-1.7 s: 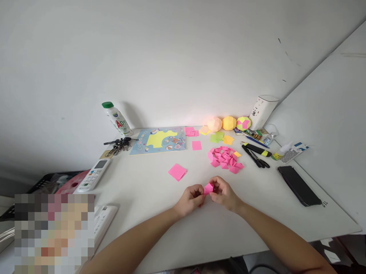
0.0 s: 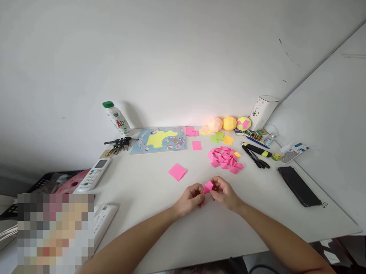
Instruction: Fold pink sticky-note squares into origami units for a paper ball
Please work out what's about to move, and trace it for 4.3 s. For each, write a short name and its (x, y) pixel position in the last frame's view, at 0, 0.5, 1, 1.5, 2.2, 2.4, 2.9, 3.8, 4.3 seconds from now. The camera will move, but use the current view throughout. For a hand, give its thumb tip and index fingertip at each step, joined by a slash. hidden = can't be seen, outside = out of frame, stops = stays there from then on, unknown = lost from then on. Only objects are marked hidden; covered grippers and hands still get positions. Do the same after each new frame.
left hand: (207, 195)/(202, 197) (208, 192)/(203, 194) (205, 189)/(201, 192) (204, 185)/(204, 188) (205, 190)/(208, 187) (206, 192)/(209, 187) (207, 191)/(208, 187) (207, 194)/(208, 187) (207, 199)/(209, 188)
right hand: (210, 192)/(210, 186) (211, 195)/(209, 188) (211, 196)/(206, 192) (208, 195)/(205, 196) (208, 191)/(205, 191) (208, 190)/(208, 191) (207, 192)/(210, 183) (210, 196)/(208, 186) (209, 196)/(207, 186)

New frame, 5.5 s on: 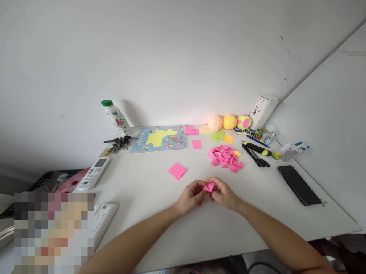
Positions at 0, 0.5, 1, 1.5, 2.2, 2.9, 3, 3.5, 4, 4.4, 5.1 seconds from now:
folded pink origami unit: (209, 187) (209, 187) (208, 185) (206, 185) (211, 177) (221, 167) stops
pink sticky-note square: (177, 170) (177, 170) (177, 170) (177, 170) (177, 170) (177, 170) (177, 170) (181, 170) (180, 168) (199, 193) (203, 186)
left hand: (207, 190)/(207, 188) (208, 191)/(205, 191) (206, 189)/(204, 190) (204, 185)/(202, 186) (204, 184)/(202, 179) (194, 179)/(197, 177) (186, 172)/(184, 164) (185, 170)/(185, 168) (178, 165)/(181, 166) (198, 178)/(200, 182) (203, 185)/(207, 182)
right hand: (212, 195)/(206, 185) (209, 191)/(209, 189) (209, 189)/(207, 180) (210, 185)/(208, 187) (216, 176)/(213, 177) (215, 182)/(211, 184) (216, 183)/(211, 184) (216, 183)/(211, 184) (216, 183)/(212, 184) (213, 186)/(208, 173) (208, 192)/(205, 194)

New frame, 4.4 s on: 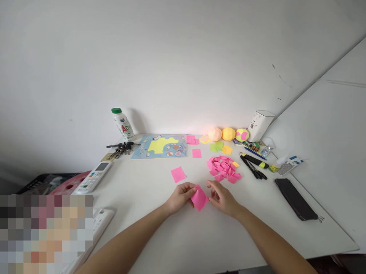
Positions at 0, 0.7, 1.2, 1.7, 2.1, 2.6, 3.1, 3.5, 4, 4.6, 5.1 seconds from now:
pink sticky-note square: (199, 198) (202, 192) stops
left hand: (196, 187)/(198, 191) (201, 193)/(205, 191) (200, 194)/(205, 194) (205, 198)/(204, 198) (204, 199)/(204, 199) (205, 199)/(205, 199) (204, 198)/(204, 202) (204, 195)/(203, 200) (203, 195)/(202, 200) (204, 199)/(204, 202) (205, 201)/(204, 208)
right hand: (211, 196)/(206, 183) (205, 201)/(203, 203) (206, 196)/(209, 200) (207, 197)/(207, 200) (207, 196)/(205, 197) (206, 196)/(204, 198) (206, 197)/(204, 195) (205, 196)/(206, 201) stops

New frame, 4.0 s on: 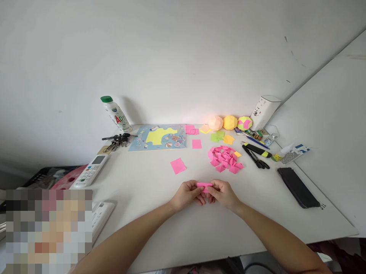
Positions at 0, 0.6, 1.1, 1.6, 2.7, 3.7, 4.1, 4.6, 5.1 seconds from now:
left hand: (204, 186)/(204, 191) (206, 191)/(206, 193) (207, 193)/(205, 199) (206, 191)/(203, 198) (207, 190)/(203, 198) (205, 189)/(203, 191) (204, 188)/(201, 190) (202, 186)/(198, 188) (201, 182)/(201, 188)
right hand: (207, 187)/(208, 192) (207, 187)/(209, 192) (207, 188)/(210, 194) (206, 195)/(207, 194) (208, 193)/(211, 196) (209, 190)/(210, 193) (209, 186)/(213, 190) (210, 186)/(214, 189) (208, 189)/(211, 191)

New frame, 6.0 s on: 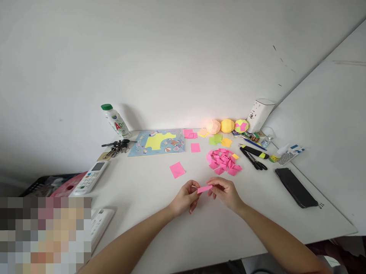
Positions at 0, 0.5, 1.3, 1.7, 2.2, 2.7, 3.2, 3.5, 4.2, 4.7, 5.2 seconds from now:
left hand: (202, 189)/(198, 189) (203, 190)/(203, 194) (205, 195)/(206, 194) (204, 191)/(205, 196) (204, 191)/(206, 196) (204, 191)/(205, 197) (204, 191)/(206, 198) (205, 191)/(206, 199) (206, 192)/(205, 199) (205, 194)/(204, 199) (204, 189)/(201, 195)
right hand: (211, 187)/(208, 187) (210, 195)/(205, 200) (207, 190)/(207, 189) (206, 191)/(207, 183) (206, 190)/(208, 193) (206, 190)/(207, 194) (206, 190)/(207, 193) (207, 189)/(208, 193) (206, 190)/(207, 193) (206, 197)/(207, 197) (212, 189)/(212, 190)

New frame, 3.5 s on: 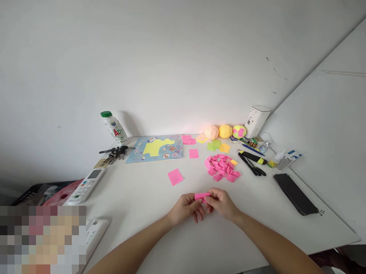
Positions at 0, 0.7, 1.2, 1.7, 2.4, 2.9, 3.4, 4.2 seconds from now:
left hand: (203, 198)/(204, 207) (205, 200)/(204, 207) (204, 202)/(202, 208) (202, 197)/(200, 203) (196, 190)/(198, 196) (200, 196)/(202, 197) (201, 195)/(200, 201) (199, 196)/(205, 196)
right hand: (205, 197)/(206, 201) (205, 197)/(206, 201) (205, 205)/(205, 205) (210, 196)/(211, 198) (206, 198)/(207, 200) (205, 199)/(205, 204) (205, 199)/(204, 194) (207, 200)/(201, 194)

